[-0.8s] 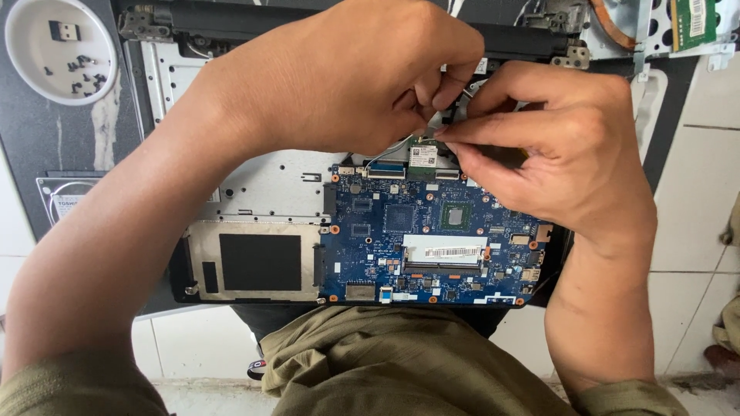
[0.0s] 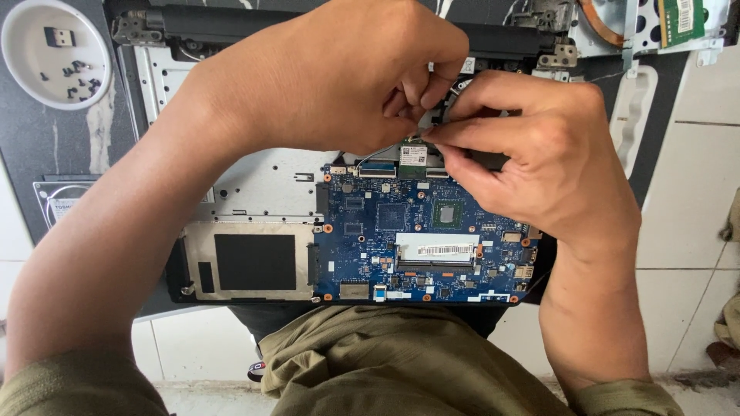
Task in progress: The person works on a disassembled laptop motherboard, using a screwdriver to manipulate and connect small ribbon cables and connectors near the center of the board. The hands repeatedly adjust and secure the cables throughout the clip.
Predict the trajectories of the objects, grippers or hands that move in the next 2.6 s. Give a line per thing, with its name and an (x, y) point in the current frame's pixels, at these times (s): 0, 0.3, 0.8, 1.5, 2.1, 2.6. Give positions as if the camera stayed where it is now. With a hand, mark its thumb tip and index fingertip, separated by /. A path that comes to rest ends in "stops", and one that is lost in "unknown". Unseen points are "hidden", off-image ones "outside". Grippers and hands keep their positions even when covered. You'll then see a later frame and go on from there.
left hand: (400, 103)/(419, 105) (399, 106)/(420, 108) (391, 105)/(418, 113) (397, 111)/(419, 115) (381, 109)/(405, 110) (384, 111)/(405, 111)

